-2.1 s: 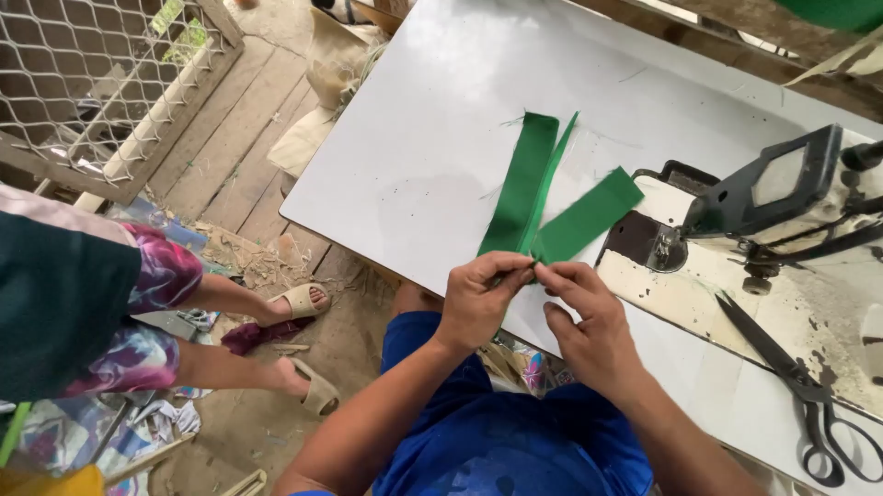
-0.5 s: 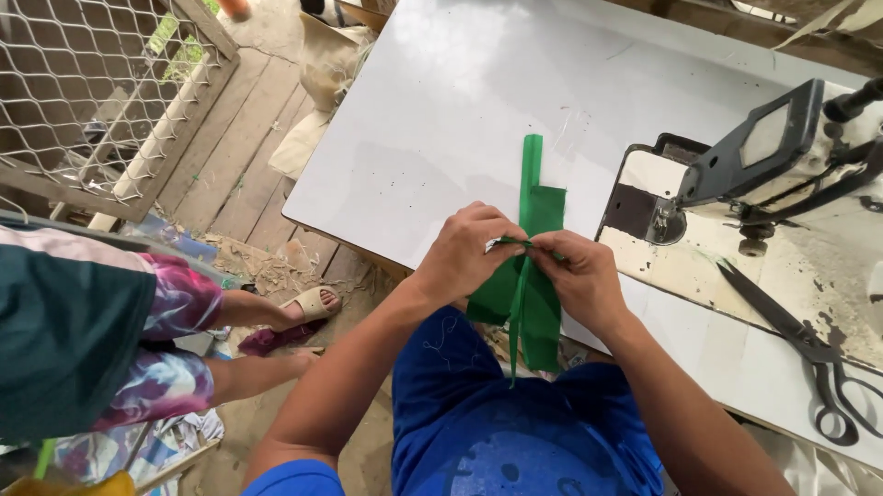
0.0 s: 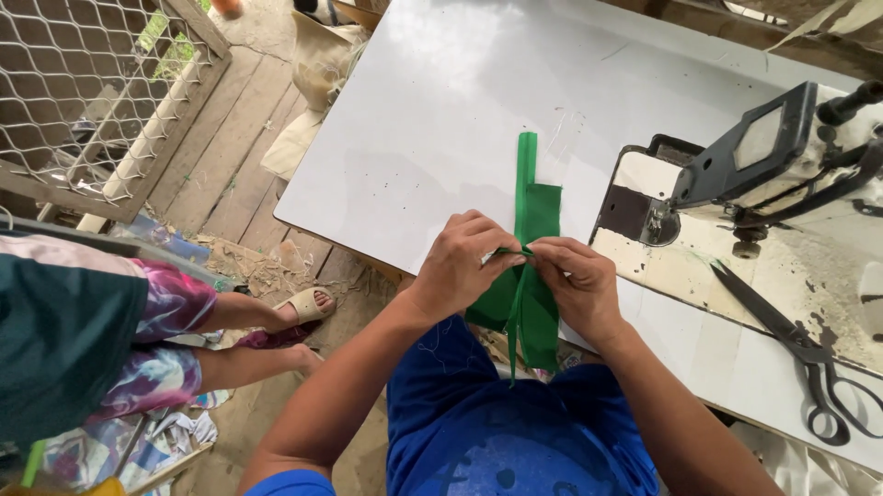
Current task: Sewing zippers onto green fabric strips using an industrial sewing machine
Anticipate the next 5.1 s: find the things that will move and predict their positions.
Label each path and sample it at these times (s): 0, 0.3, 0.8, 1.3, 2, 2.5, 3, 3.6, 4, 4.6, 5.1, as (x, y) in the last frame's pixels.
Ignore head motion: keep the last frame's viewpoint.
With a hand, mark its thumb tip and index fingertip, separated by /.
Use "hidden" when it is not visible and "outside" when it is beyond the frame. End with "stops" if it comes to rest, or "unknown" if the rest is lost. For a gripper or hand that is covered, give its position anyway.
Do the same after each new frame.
green fabric strips with zipper: (524, 269) (523, 268) (575, 309) (615, 306) (619, 305) (623, 306) stops
left hand: (518, 256)/(519, 250) (520, 256)/(523, 248) (587, 266)/(589, 271) (631, 258)/(631, 257) (632, 234)/(634, 233) (633, 239)/(638, 230) (636, 248)/(636, 241) (637, 255)/(637, 245) (649, 242)/(650, 229) (651, 241)/(647, 229) (636, 247)/(652, 243)
right hand: (534, 255)/(523, 252) (532, 258)/(524, 253) (567, 337)/(571, 326) (648, 272)/(655, 258) (636, 283)/(644, 267) (639, 286)/(649, 271) (639, 283)/(648, 270) (639, 282)/(649, 272) (646, 271)/(656, 261) (645, 271)/(656, 262) (679, 220)/(698, 236)

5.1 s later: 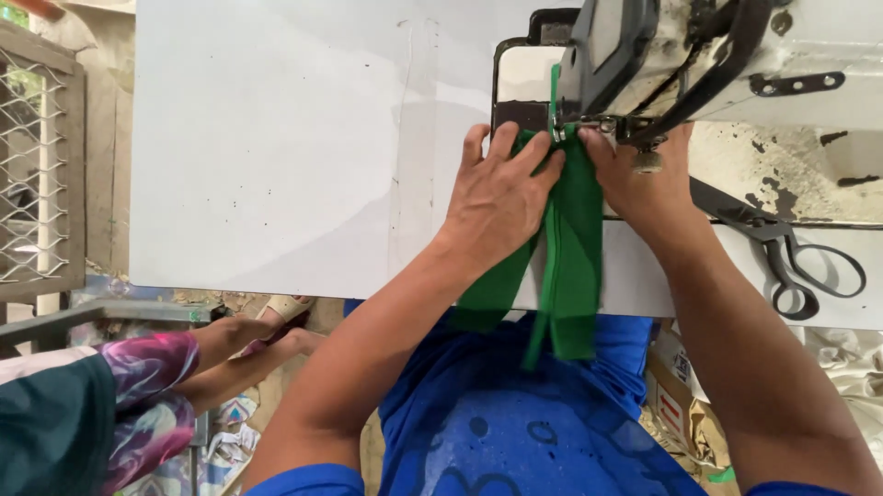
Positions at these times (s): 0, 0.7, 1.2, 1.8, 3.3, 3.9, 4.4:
green fabric strips with zipper: (550, 241) (552, 252) (554, 245) (552, 235) (554, 223) (558, 239) (553, 230)
left hand: (538, 176)/(557, 164) (536, 211)/(552, 190) (549, 203)/(558, 176) (541, 181)/(554, 159) (558, 266)/(518, 241) (512, 249)/(521, 240) (555, 268)/(536, 269)
right hand: (585, 121)/(612, 133) (634, 132)/(647, 134) (569, 210)/(562, 189) (570, 190)/(563, 169) (575, 204)/(576, 188) (592, 163)/(569, 159) (560, 183)/(562, 186)

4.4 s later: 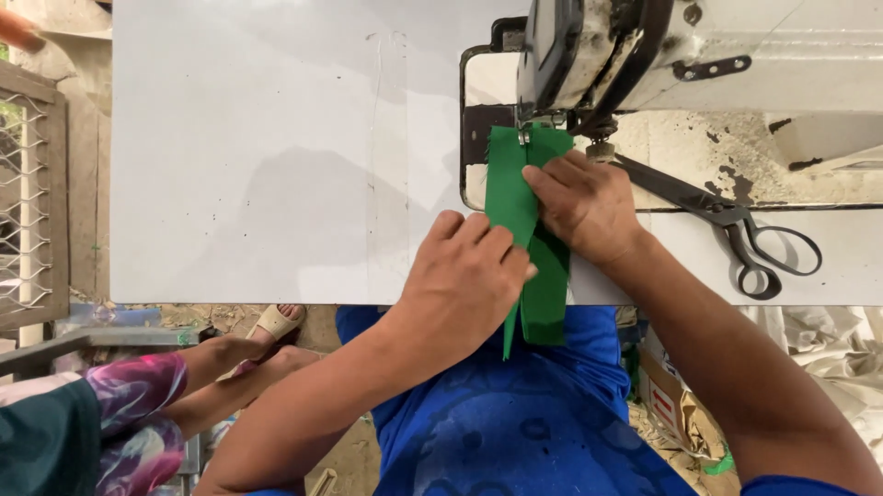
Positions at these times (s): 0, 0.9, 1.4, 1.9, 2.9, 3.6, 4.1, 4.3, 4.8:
left hand: (526, 257)/(509, 260) (509, 194)/(522, 182) (500, 174)/(510, 176) (519, 296)/(469, 205) (514, 307)/(511, 285) (498, 193)/(518, 178) (516, 148)/(537, 156) (522, 161)/(532, 163) (524, 177)/(524, 178)
right hand: (531, 180)/(534, 182) (537, 199)/(529, 185) (535, 180)/(526, 167) (541, 174)/(531, 157) (515, 229)/(520, 227) (525, 232)/(523, 226) (534, 209)/(527, 203) (537, 210)/(534, 203) (528, 231)/(525, 222)

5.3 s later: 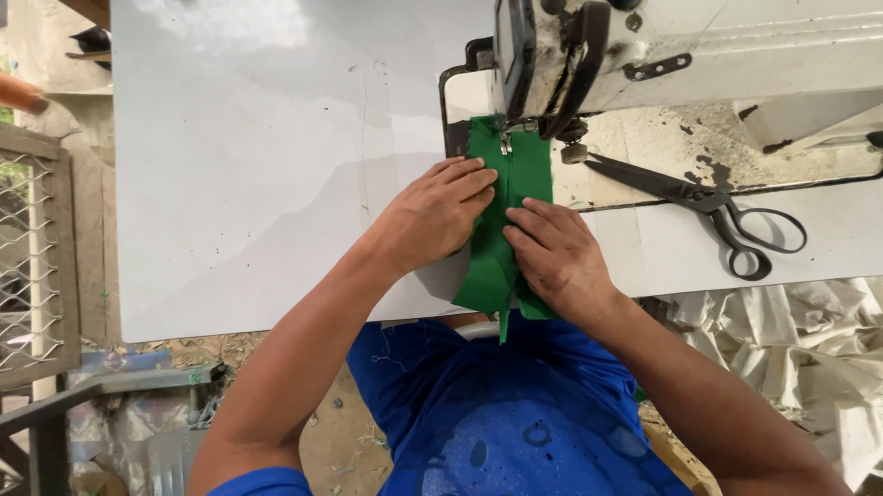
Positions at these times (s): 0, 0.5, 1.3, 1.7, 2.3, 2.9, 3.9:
green fabric strips with zipper: (502, 214) (508, 209) (505, 206) (505, 208) (505, 201) (510, 194) (507, 187)
left hand: (485, 201)/(497, 188) (494, 148)/(523, 151) (493, 189)/(500, 181) (484, 207)/(495, 192) (489, 204)/(496, 194) (508, 225)/(498, 225) (524, 293)/(505, 268)
right hand: (509, 240)/(502, 231) (516, 199)/(510, 195) (508, 239)/(504, 227) (509, 240)/(507, 232) (513, 235)/(509, 228) (525, 227)/(527, 218) (517, 210)/(526, 209)

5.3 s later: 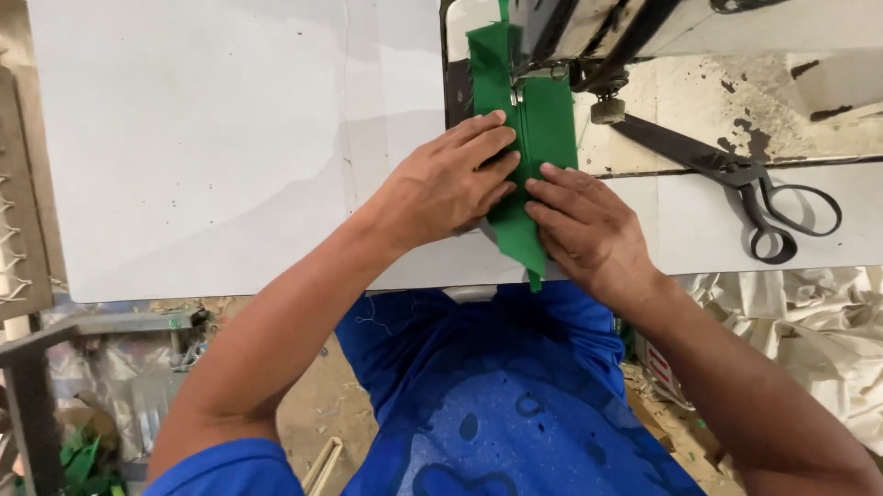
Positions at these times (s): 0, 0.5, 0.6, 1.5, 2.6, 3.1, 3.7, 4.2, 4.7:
green fabric strips with zipper: (523, 145) (520, 125) (519, 124) (511, 105) (511, 92) (516, 99) (510, 84) (498, 80) (493, 54)
left hand: (521, 182)/(523, 155) (507, 152)/(511, 126) (504, 153)/(509, 128) (481, 141)/(505, 113) (500, 214)/(506, 116) (499, 218)/(507, 148) (498, 190)/(501, 129) (508, 152)/(471, 154) (530, 210)/(510, 170)
right hand: (531, 218)/(526, 208) (521, 188)/(517, 176) (521, 190)/(518, 178) (522, 153)/(519, 149) (509, 195)/(512, 190) (519, 192)/(517, 186) (518, 163)/(517, 160) (531, 140)/(521, 131) (515, 125)/(513, 117)

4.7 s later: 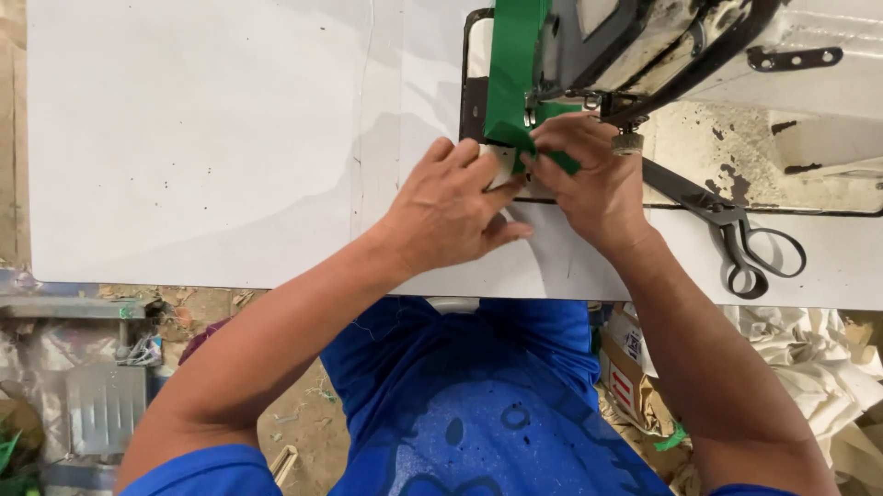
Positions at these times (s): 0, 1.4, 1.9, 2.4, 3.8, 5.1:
green fabric strips with zipper: (516, 76) (510, 72) (514, 76) (515, 75) (514, 84) (514, 57)
left hand: (537, 228)/(519, 187) (530, 238)/(502, 216) (529, 238)/(514, 208) (525, 172)/(520, 156) (512, 176)/(517, 162) (504, 137)/(511, 142)
right hand: (528, 145)/(526, 138) (525, 171)/(527, 165) (529, 180)/(527, 168) (524, 182)/(524, 175) (522, 191)/(522, 170) (527, 162)/(528, 153)

